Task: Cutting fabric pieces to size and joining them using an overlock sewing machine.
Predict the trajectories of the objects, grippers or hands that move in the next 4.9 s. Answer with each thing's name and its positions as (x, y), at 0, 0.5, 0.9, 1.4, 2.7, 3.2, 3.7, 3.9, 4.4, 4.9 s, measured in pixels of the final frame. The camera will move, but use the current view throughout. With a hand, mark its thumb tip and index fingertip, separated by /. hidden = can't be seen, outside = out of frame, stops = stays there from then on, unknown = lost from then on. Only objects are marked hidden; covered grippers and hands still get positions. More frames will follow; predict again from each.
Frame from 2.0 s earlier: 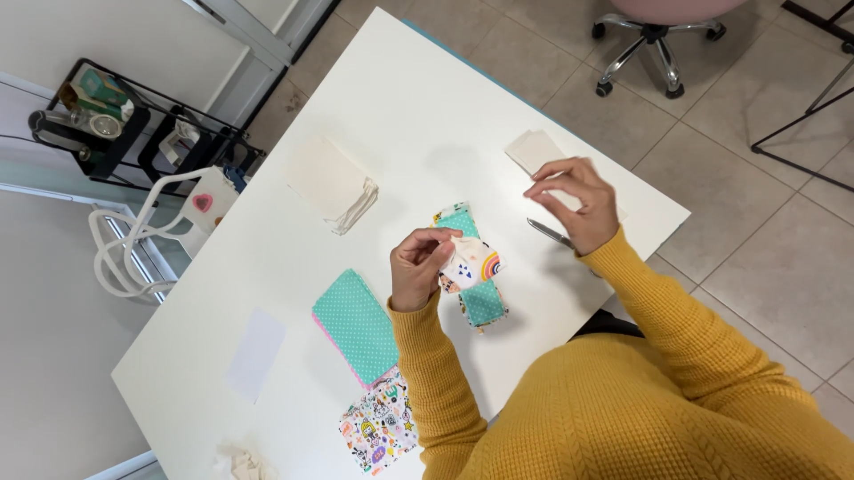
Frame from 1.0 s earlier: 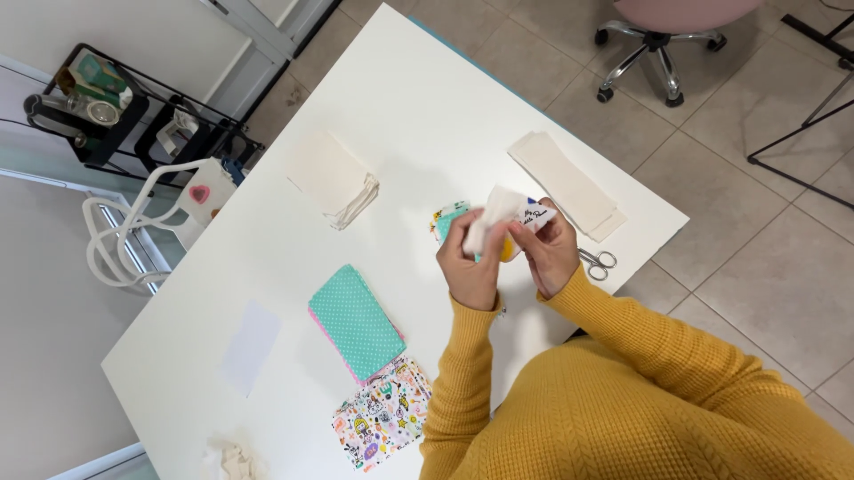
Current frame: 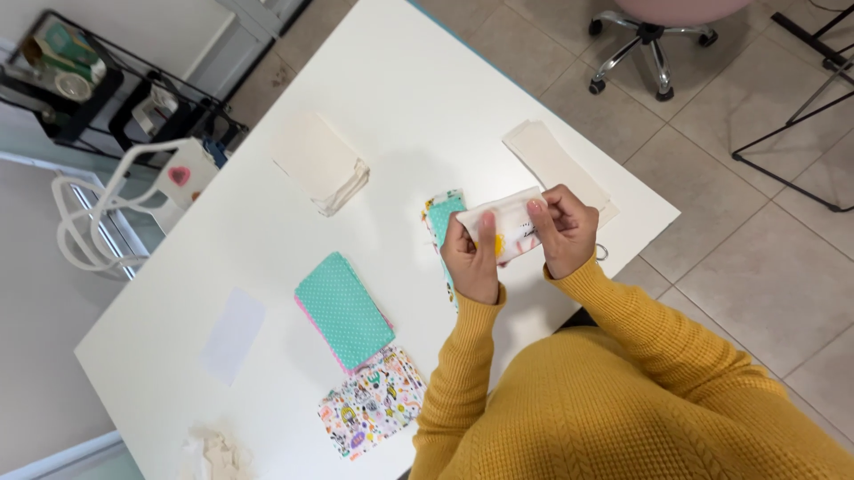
small white printed fabric piece: (508, 225) (492, 209) (469, 176) (457, 148) (457, 148) (457, 148) (457, 148) (457, 148) hidden hidden
stack of teal dotted and printed strips: (444, 227) (444, 227) (444, 227) (444, 227) (477, 274) (533, 213) (614, 82) (629, 33) outside outside
stack of cream fabric strips: (556, 169) (556, 169) (556, 169) (556, 169) (554, 165) (564, 170) (684, 48) (686, 10) outside outside
silver scissors: (598, 251) (552, 220) (540, 212) (533, 222) (523, 254) (523, 254) (523, 254) hidden hidden hidden
left hand: (477, 218)/(484, 216) (464, 199)/(471, 212) (514, 201)/(497, 174) (458, 180)/(433, 162) (457, 286)/(434, 260) (515, 233)/(512, 211) (604, 103)/(614, 93) (636, 55)/(643, 51) outside outside
right hand: (532, 203)/(536, 217) (517, 180)/(521, 175) (565, 250)/(554, 236) (558, 275)/(545, 248) (555, 187)/(582, 155) (557, 173)/(550, 160) (683, 62)/(669, 43) (682, 31)/(674, 8) outside outside

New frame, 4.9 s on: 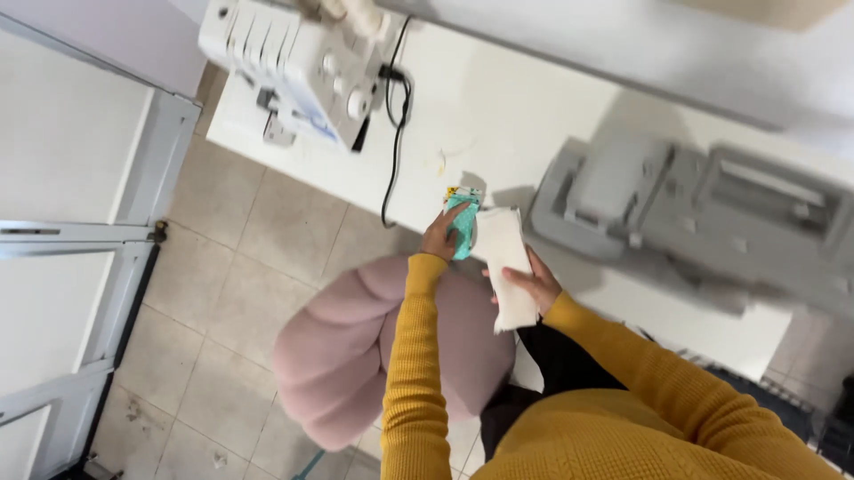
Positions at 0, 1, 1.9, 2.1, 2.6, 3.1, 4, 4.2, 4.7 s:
stack of teal dotted and printed strips: (462, 220) (481, 243) (428, 287) stops
stack of cream fabric strips: (507, 267) (517, 256) (471, 286) stops
pink swivel chair: (380, 349) (380, 349) (380, 349) (380, 349) outside outside outside outside hidden
dark blue thread snips: hidden hidden hidden hidden hidden hidden outside outside (706, 451)
small clump of thread scraps: (447, 159) hidden (267, 315) (213, 378) (468, 405) stops
left hand: (452, 234)/(467, 201) (477, 206)/(495, 191) (293, 270)/(293, 271) (253, 311)/(236, 307) (342, 434)/(325, 400) (321, 436)/(298, 400) (396, 356)/(406, 350) (425, 366)/(430, 355) (478, 383)/(446, 351)
right hand: (504, 271)/(503, 244) (500, 309)/(528, 280) (498, 366)/(490, 338) (488, 357)/(472, 329) (482, 353)/(463, 317) (547, 425)/(570, 396) outside outside (687, 414)/(678, 411)

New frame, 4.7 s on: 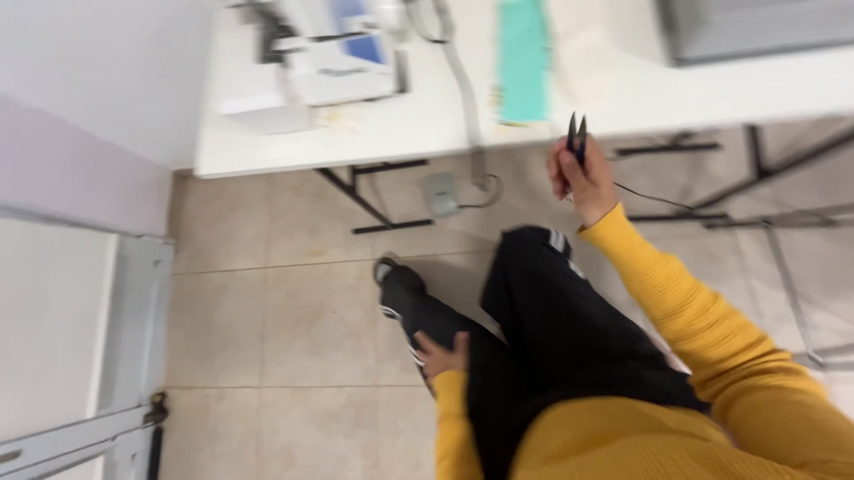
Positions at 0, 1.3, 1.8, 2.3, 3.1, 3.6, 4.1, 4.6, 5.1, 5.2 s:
dark blue thread snips: (576, 140) (440, 43) hidden hidden hidden (452, 186) (391, 226) stops
white Janome overlock machine: (314, 53) (314, 53) (314, 53) (379, 80) (399, 125) (256, 187) stops
left hand: (462, 339)/(419, 334) (452, 273)/(439, 256) (365, 244)/(382, 245) (294, 128)/(287, 97) (317, 115)/(327, 88) (414, 229)/(408, 204) (460, 295)/(440, 252) (452, 331)/(455, 316) (446, 326)/(453, 311) (447, 325)/(455, 310)
right hand: (567, 155)/(562, 161) (443, 30)/(436, 26) (486, 28)/(472, 25) (510, 51)/(494, 40) (568, 95)/(560, 87) (504, 197)/(502, 174) (517, 222)/(517, 212) (512, 232)/(512, 220) (500, 238)/(496, 227) (498, 243)/(495, 228)

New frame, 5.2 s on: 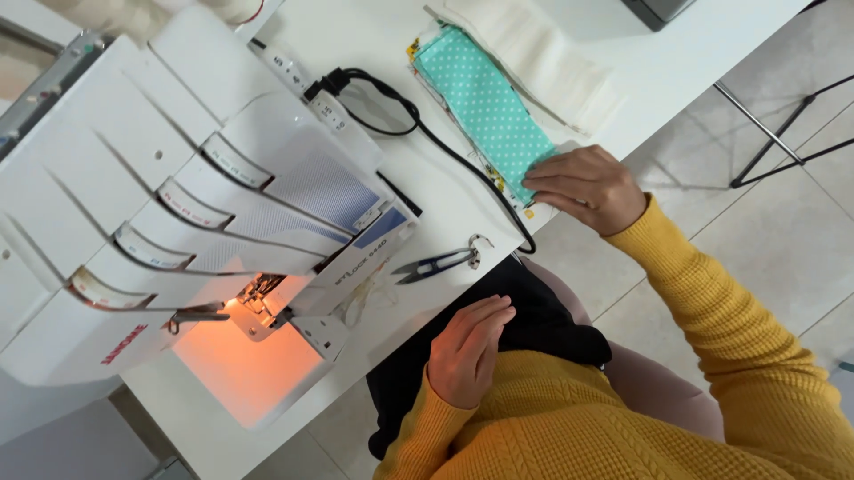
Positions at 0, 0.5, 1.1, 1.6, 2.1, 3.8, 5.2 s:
single teal polka-dot strip: hidden hidden (456, 125) (467, 117) (469, 118) hidden (6, 120)
single cream fabric strip: hidden hidden hidden hidden hidden (485, 35) (323, 231)
left hand: (498, 325)/(507, 306) (500, 307)/(510, 289) (503, 211)/(507, 190) (514, 217)/(509, 196) (516, 216)/(506, 200) unknown
right hand: (535, 199)/(528, 180) (531, 185)/(529, 175) (533, 215)/(530, 201) (531, 221)/(531, 208) (529, 216)/(526, 203) (492, 50)/(497, 49) (391, 234)/(355, 236)

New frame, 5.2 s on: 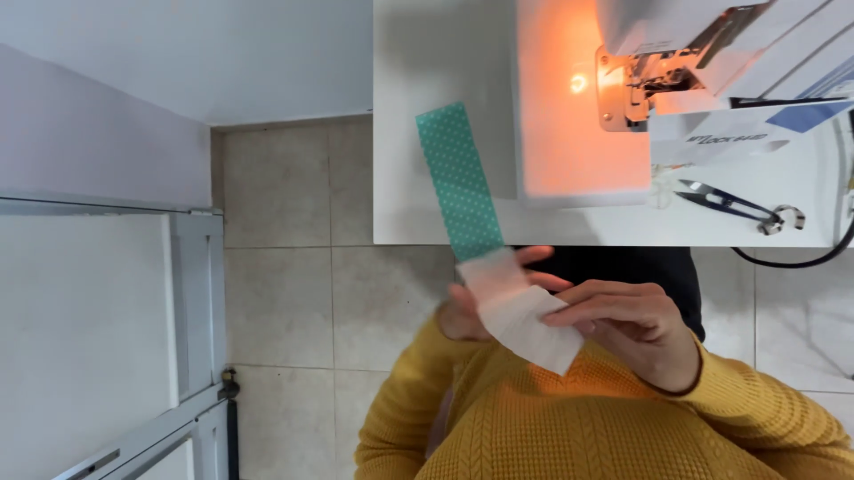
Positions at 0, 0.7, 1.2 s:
single cream fabric strip: (519, 311) (463, 234) (498, 250)
left hand: (466, 286)/(550, 260) (452, 181)/(451, 149) (479, 168)/(477, 160)
right hand: (583, 322)/(558, 318) (498, 310)/(490, 291) (523, 328)/(517, 311)

